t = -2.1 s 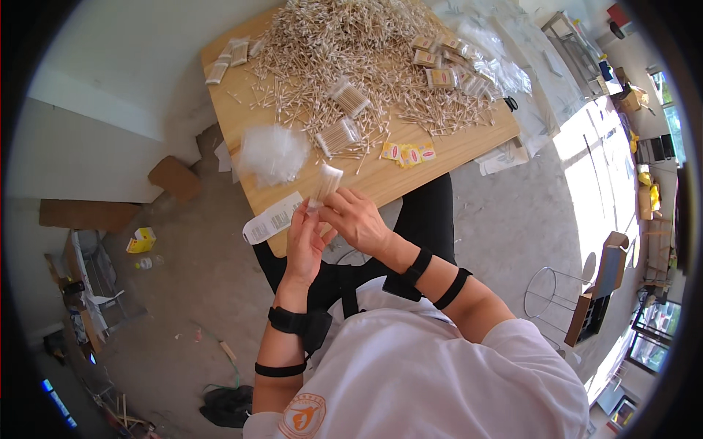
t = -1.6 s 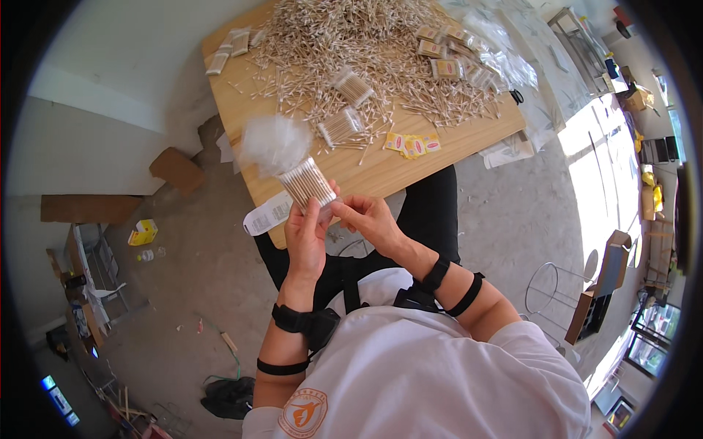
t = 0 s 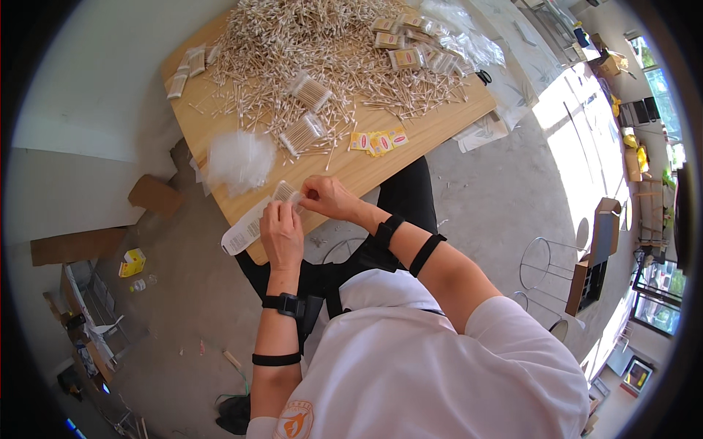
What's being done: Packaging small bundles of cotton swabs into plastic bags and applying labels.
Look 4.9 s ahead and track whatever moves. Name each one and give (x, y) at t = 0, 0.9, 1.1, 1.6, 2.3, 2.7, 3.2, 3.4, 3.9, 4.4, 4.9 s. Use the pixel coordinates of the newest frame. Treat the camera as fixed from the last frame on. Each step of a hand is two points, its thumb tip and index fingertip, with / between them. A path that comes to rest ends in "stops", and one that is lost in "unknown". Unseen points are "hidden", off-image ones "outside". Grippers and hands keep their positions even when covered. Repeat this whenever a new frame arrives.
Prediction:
clear bag of cotton swabs: (288, 196) (294, 196) (294, 197) (294, 195) (292, 194) (293, 192) (296, 192) (295, 189) (295, 185) stops
yellow paper label: hidden hidden hidden (321, 206) (313, 206) (311, 207) (315, 208) (314, 207) (316, 203) (311, 195) (310, 196)
left hand: (293, 210)/(290, 203) (303, 201)/(301, 201) (302, 201)/(300, 202) (303, 200)/(300, 202) (305, 205)/(302, 207) (303, 205)/(301, 204) (308, 207)/(306, 207) (309, 207)/(306, 206) (311, 208)/(307, 206) (294, 195)/(295, 184) (295, 192)/(295, 185)
right hand: (300, 203)/(307, 196) (351, 144)/(356, 134) (356, 144)/(360, 136) (325, 201)/(328, 199) (314, 207)/(316, 211) (311, 210)/(314, 211) (314, 203)/(314, 210) (314, 204)/(311, 210) (322, 203)/(325, 196) (317, 196)/(321, 194) (317, 194)/(319, 194)

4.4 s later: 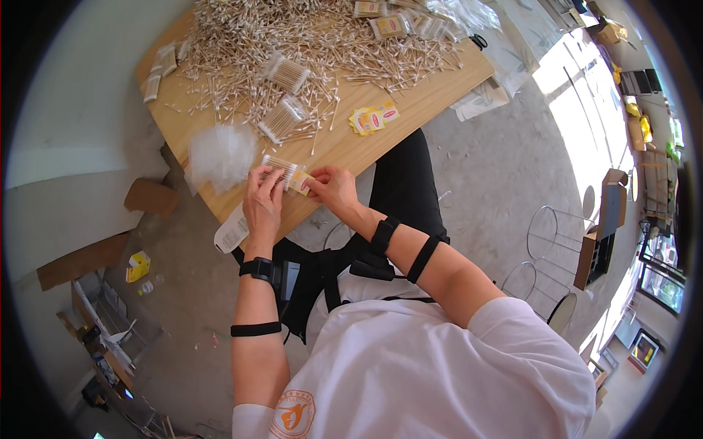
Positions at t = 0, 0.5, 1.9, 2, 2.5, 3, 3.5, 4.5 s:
left hand: (282, 184)/(282, 172) (282, 181)/(282, 174) (288, 181)/(283, 179) (286, 180)/(283, 180) (292, 181)/(286, 181) (293, 182)/(287, 182) (293, 183)/(288, 185) (274, 188)/(278, 153)

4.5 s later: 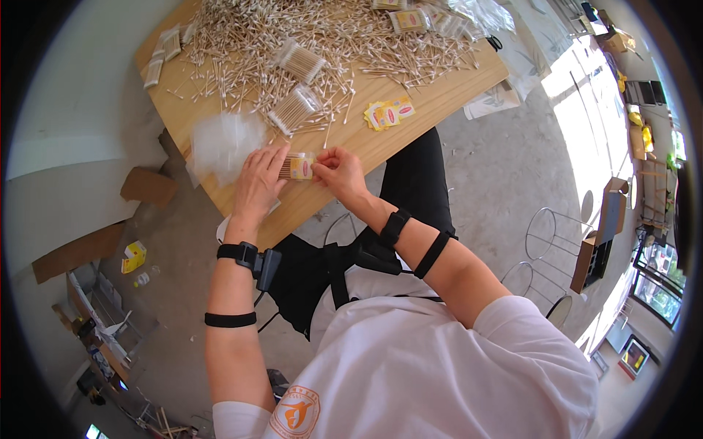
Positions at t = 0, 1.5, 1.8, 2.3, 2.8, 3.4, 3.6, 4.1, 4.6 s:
clear bag of cotton swabs: (294, 166) (296, 168) (296, 169) (293, 168) (295, 192) (318, 268) (316, 279) (359, 122) (381, 48)
yellow paper label: (303, 166) (297, 169) (296, 170) (292, 169) (301, 192) (321, 243) (321, 248) (351, 126) (369, 59)
left hand: (281, 181)/(287, 145) (287, 185)/(289, 154) (287, 185)/(290, 154) (290, 185)/(291, 152) (301, 193)/(296, 181) (299, 228)/(298, 221) (304, 237)/(303, 233) (313, 240)/(305, 240) (283, 199)/(284, 188)
right hand: (311, 165)/(319, 161) (323, 152)/(321, 165) (321, 153)/(318, 166) (313, 166)/(325, 162) (316, 182)/(315, 147) (330, 218)/(332, 211) (333, 233)/(336, 224) (329, 248)/(331, 236) (396, 55)/(392, 56)

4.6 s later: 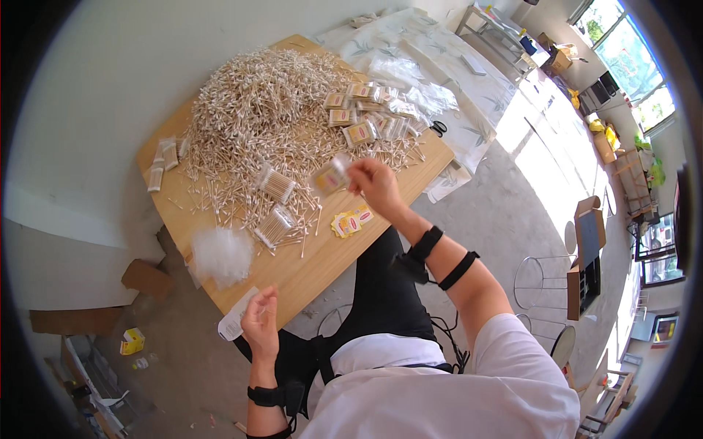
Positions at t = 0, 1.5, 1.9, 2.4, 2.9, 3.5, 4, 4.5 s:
clear bag of cotton swabs: (332, 176) (364, 103) stops
clear bag of cotton swabs: (277, 184) (292, 288) (292, 278) (285, 283) (283, 286) (279, 291) (257, 282) (274, 272)
left hand: (273, 299)/(273, 291) (283, 294)/(280, 285) (295, 291)/(294, 286) (288, 283)/(289, 285) (287, 290)/(282, 289) (276, 293)/(280, 296) (269, 296)/(265, 296) (293, 284)/(280, 278)
right hand: (350, 171)/(348, 172) (311, 280)/(310, 284) (308, 275)/(311, 277) (292, 292)/(297, 289) (286, 292)/(289, 292) (287, 294)/(290, 297) (279, 290)/(284, 288) (295, 278)/(298, 279)

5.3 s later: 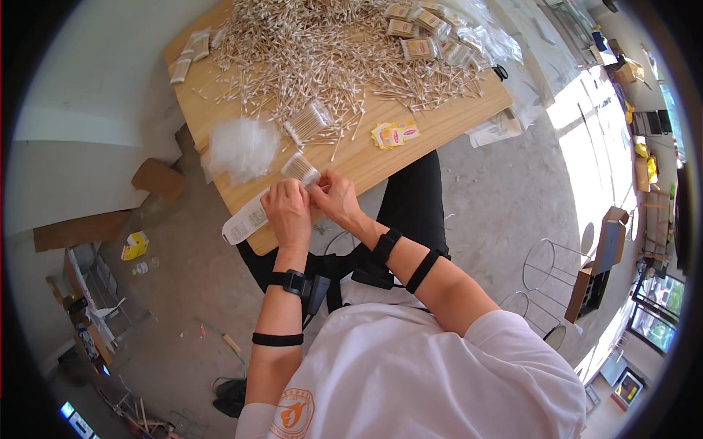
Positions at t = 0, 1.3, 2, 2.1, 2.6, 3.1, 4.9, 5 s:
right hand: (313, 185)/(316, 185) (394, 135)/(400, 130) (318, 188)/(321, 189) (317, 189)/(319, 190) (314, 184)/(312, 192) (313, 187)/(314, 190) (320, 185)/(324, 183) (320, 185)/(324, 183)

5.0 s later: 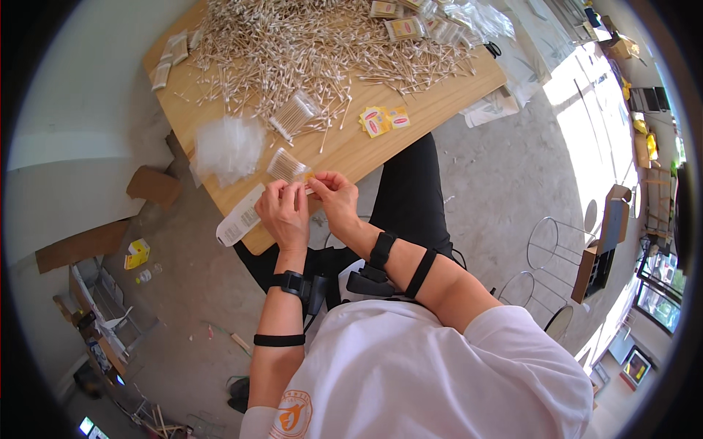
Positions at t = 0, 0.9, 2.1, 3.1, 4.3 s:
yellow paper label: (309, 183) (303, 177) (297, 166) (298, 174) (290, 176)
left hand: (302, 188)/(298, 185) (302, 188)/(299, 185) (280, 184)/(267, 157) (284, 191)/(281, 164) (284, 192)/(282, 165)
right hand: (311, 178)/(315, 175) (312, 177)/(315, 176) (310, 165)/(310, 170) (314, 167)/(315, 170) (307, 158)/(307, 172)

